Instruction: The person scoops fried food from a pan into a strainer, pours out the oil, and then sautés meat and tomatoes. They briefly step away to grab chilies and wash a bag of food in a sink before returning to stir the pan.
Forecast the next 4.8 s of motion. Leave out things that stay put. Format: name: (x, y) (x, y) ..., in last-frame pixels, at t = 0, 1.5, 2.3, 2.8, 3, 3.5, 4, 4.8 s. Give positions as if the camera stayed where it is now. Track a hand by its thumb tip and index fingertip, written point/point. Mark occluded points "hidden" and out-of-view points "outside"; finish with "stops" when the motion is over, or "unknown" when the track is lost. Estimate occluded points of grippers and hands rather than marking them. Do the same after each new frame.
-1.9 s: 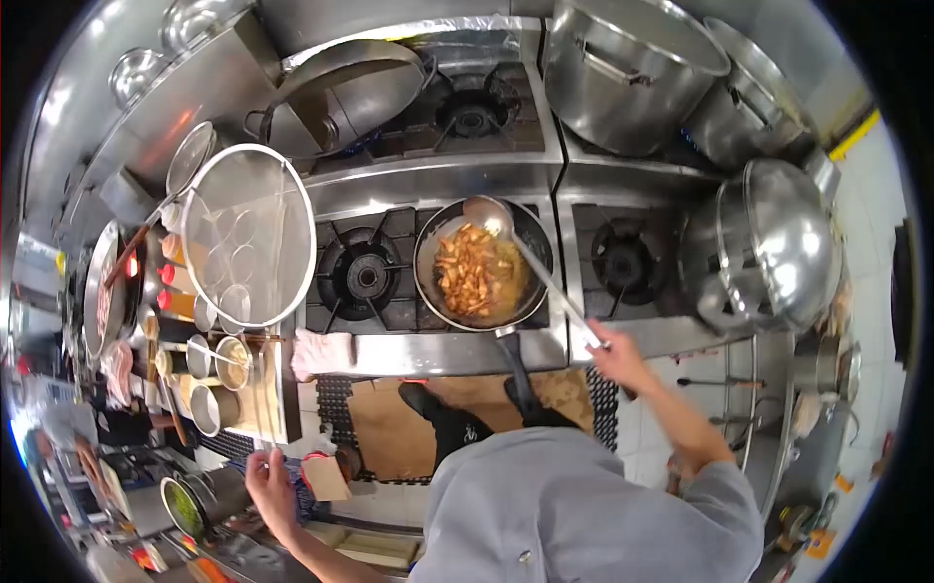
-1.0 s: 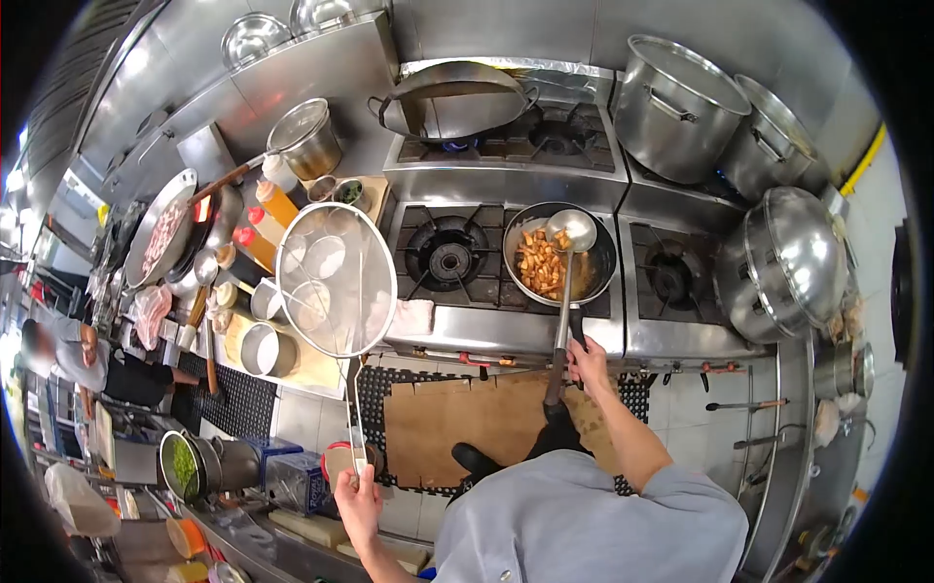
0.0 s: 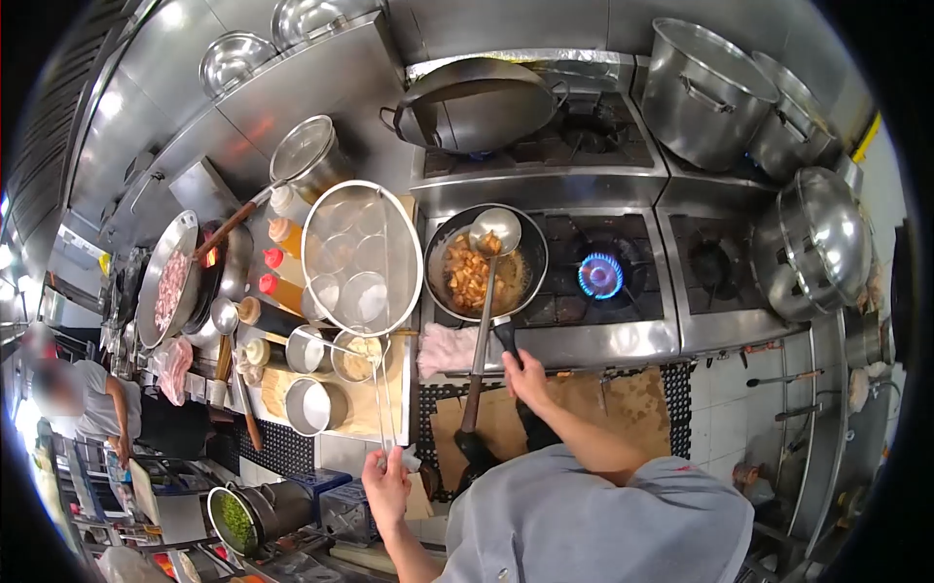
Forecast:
long steel ladle with dark grip: (495, 232) (466, 284) (503, 250) (468, 223) (462, 205) (531, 201) (483, 246) (465, 286)
round mesh strainer with handle: (362, 258) (377, 233) (396, 230) (460, 257) (461, 254) (437, 245) (443, 230) (446, 228)
left hand: (395, 448)/(393, 455) (369, 409)/(365, 412) (367, 371)/(355, 348) (407, 385)/(394, 360) (406, 382)/(394, 359) (386, 389)/(378, 368) (382, 380)/(373, 358) (392, 375)/(383, 354)
right hand: (504, 357)/(505, 360) (562, 388)/(554, 371) (602, 378)/(594, 365) (565, 386)/(569, 345) (571, 371)/(569, 333) (595, 366)/(602, 329) (536, 358)/(542, 327) (570, 381)/(564, 358)

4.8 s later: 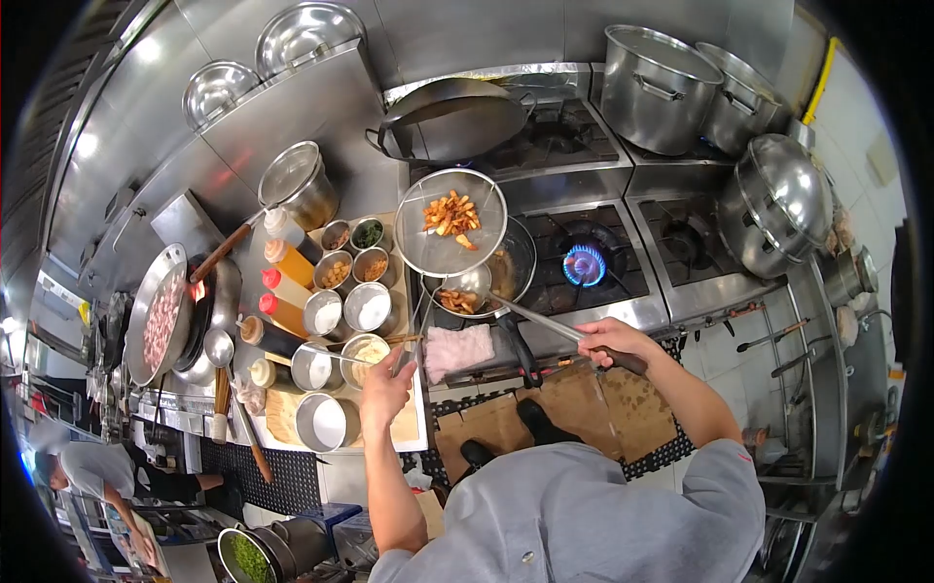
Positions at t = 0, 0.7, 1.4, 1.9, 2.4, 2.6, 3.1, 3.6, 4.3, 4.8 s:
long steel ladle with dark grip: (467, 281) (460, 282) (514, 233) (467, 214) (474, 183) (484, 182) (517, 208) (490, 250) (459, 289) (457, 291)
round mesh strainer with handle: (451, 222) (451, 216) (421, 228) (465, 242) (464, 248) (467, 248) (437, 232) (449, 223) (445, 219) (443, 219)
left hand: (414, 366)/(400, 349) (416, 358)/(404, 341) (398, 363)/(382, 347) (427, 366)/(412, 355) (427, 378)/(417, 362) (434, 376)/(421, 362) (409, 376)/(396, 361) (413, 369)/(399, 353) stops
right hand: (582, 346)/(570, 331) (566, 348)/(557, 345) (621, 327)/(610, 322) (588, 334)/(580, 301) (596, 332)/(591, 291) (604, 331)/(599, 292) (606, 321)/(603, 294) (595, 345)/(591, 314) (568, 374)/(561, 346) (585, 379)/(572, 350)

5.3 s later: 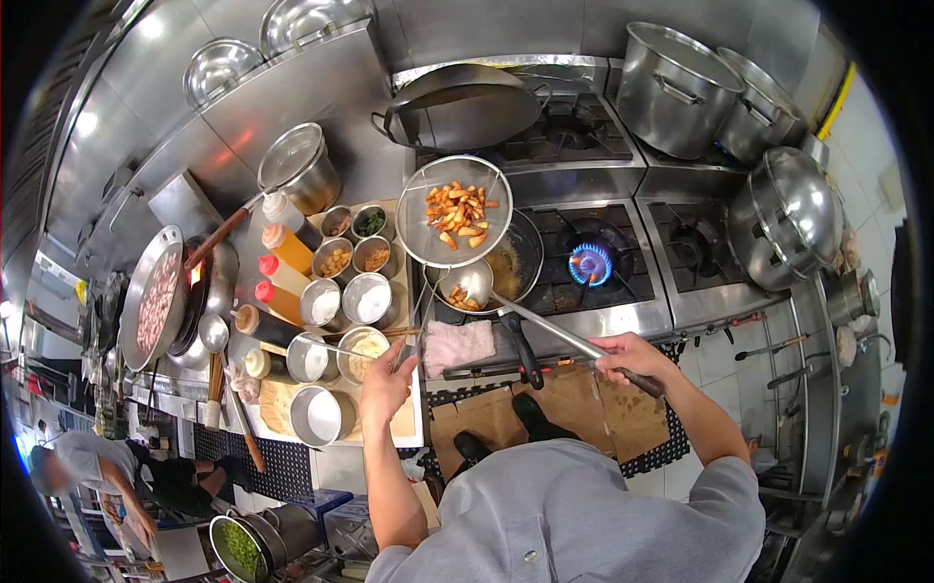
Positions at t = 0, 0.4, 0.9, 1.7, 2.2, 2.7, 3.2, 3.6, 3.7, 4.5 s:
long steel ladle with dark grip: (467, 283) (469, 281) (535, 219) (470, 216) (466, 193) (486, 147) (528, 148) (481, 210) (484, 215) (490, 218)
round mesh strainer with handle: (454, 211) (454, 210) (444, 211) (480, 236) (479, 221) (465, 219) (378, 181) (278, 136) (280, 149) (286, 156)
left hand: (416, 360)/(402, 343) (417, 360)/(403, 342) (410, 356)/(395, 339) (436, 365)/(421, 351) (440, 362)/(426, 343) (433, 366)/(419, 353) (315, 343)/(305, 331) (253, 219)/(248, 226) (256, 213)/(252, 223) (538, 336)/(541, 346)
right hand: (599, 367)/(586, 342) (595, 349)/(578, 345) (664, 325)/(644, 314) (606, 342)/(595, 304) (614, 334)/(609, 291) (612, 304)/(601, 271) (662, 310)/(644, 282) (593, 378)/(585, 343) (578, 385)/(574, 346) (600, 326)/(595, 294)

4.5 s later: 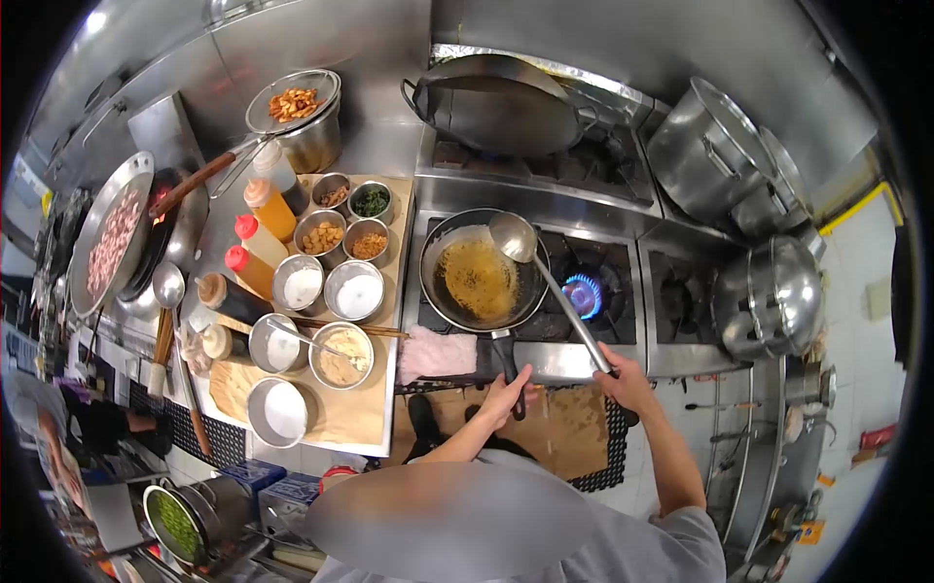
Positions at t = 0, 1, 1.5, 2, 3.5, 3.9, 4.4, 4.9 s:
long steel ladle with dark grip: (512, 236) (538, 286) (525, 306) (513, 291) (524, 258) (513, 268) (466, 257) (273, 111)
left hand: (531, 369)/(528, 377) (504, 391)/(492, 388) (501, 387)/(490, 386) (492, 385)/(484, 385) (423, 489)/(423, 498) (408, 491)/(407, 498) (356, 498)/(357, 502) (345, 494)/(350, 496)
right hand: (599, 375)/(600, 343) (631, 401)/(628, 371) (637, 404)/(621, 386) (630, 384)/(610, 372) (637, 362)/(618, 348) (626, 373)/(606, 357) (594, 397)/(578, 379) (438, 146)/(433, 166)

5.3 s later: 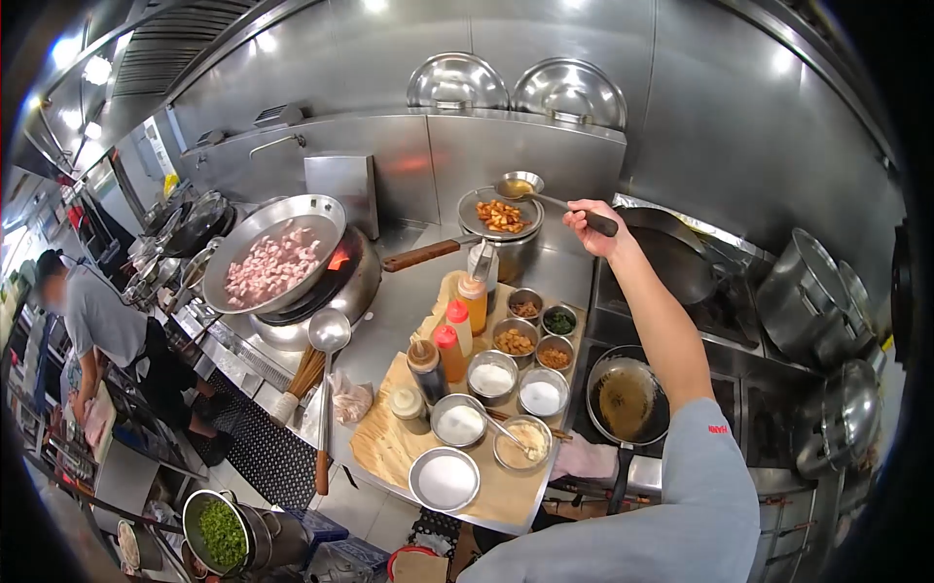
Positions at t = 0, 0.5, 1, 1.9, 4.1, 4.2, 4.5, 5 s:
long steel ladle with dark grip: (520, 185) (525, 172) (504, 151) (630, 231) (642, 431) (656, 430) (674, 401) (693, 377)
small steel mixing bowl: hidden hidden hidden hidden hidden hidden outside (625, 401)
left hand: (418, 532)/(421, 535) (411, 523)/(414, 526) (405, 519)/(407, 522) unknown
right hand: (571, 203)/(576, 209) (553, 217)/(557, 220) (561, 239)/(560, 210) (709, 367)/(694, 353) (687, 509)/(685, 488) (688, 522)/(688, 499) (705, 510)/(708, 479) (744, 471)/(740, 445)

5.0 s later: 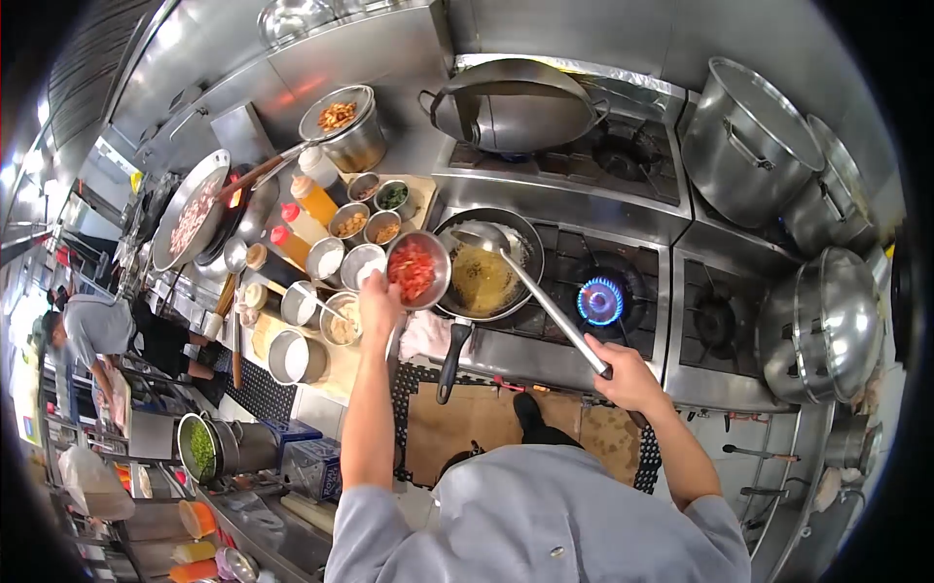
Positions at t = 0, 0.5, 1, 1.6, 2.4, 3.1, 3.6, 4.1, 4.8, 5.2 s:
black frying pan: (486, 264) (486, 264) (486, 264) (486, 264) (486, 264) (486, 264) (486, 264) (486, 264) (477, 268) (467, 276)
long steel ladle with dark grip: (479, 236) (505, 226) (511, 241) (510, 244) (493, 246) (442, 299) (418, 325) (451, 267) (482, 300) (480, 254)
small steel mixing bowl: (414, 270) (447, 248) (456, 243) (450, 244) (341, 325) outside outside hidden hidden hidden
left hand: (390, 288)/(383, 285) (437, 269)/(435, 259) (443, 263)/(448, 252) (446, 274)/(448, 262) (329, 376)/(327, 373) outside (256, 582)/(254, 573) (290, 544)/(289, 538) (475, 373)/(473, 367) (473, 407)/(473, 396)
right hand: (598, 378)/(588, 336) (613, 350)/(599, 312) (632, 346)/(612, 311) (634, 350)/(613, 316) (590, 402)/(590, 361) (568, 362)/(560, 351) (542, 454)/(541, 412) (562, 383)/(558, 345) (620, 411)/(602, 373) (573, 389)/(572, 352)

